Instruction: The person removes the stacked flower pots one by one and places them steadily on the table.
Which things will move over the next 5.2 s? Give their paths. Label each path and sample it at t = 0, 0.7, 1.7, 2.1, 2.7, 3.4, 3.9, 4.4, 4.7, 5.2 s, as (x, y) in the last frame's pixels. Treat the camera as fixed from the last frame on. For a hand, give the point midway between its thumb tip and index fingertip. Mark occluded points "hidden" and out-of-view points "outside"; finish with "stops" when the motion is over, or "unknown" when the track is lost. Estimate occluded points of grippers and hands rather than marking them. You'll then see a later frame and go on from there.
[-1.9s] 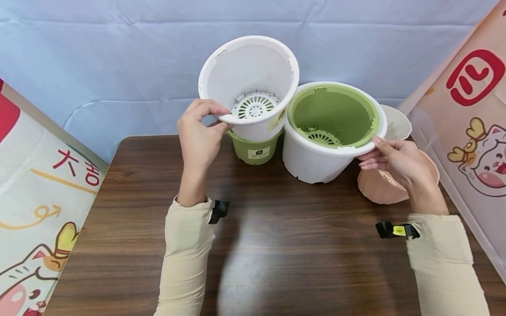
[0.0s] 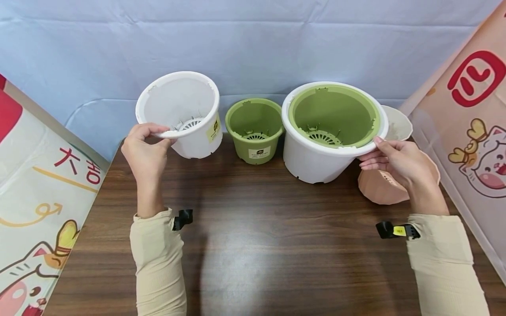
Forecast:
small white flower pot: (180, 114) (189, 130) (197, 136) (196, 134) stops
left hand: (175, 133) (186, 143) (196, 147) (196, 145) (195, 144) (191, 141) (189, 141) (193, 143) (200, 143) (212, 143)

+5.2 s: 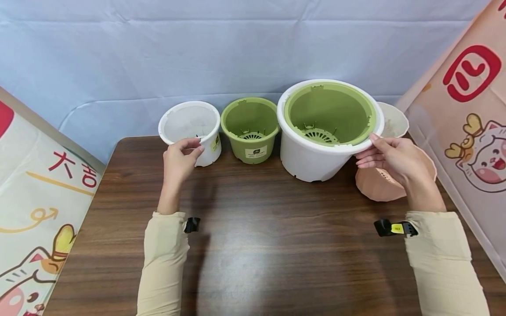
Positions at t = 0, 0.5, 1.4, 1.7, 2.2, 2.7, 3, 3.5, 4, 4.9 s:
left hand: (208, 143) (222, 143) (240, 142) (246, 138) (262, 132) (278, 130) (285, 129) (294, 124) (300, 125) unknown

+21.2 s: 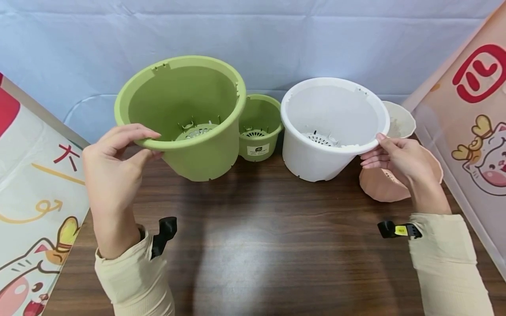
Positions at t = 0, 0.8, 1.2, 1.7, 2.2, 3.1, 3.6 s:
large green flower pot: (185, 117) (194, 136) (200, 145) (213, 158) (216, 168) stops
left hand: (165, 140) (171, 167) (178, 175) (194, 188) (196, 195) (200, 197) (201, 195)

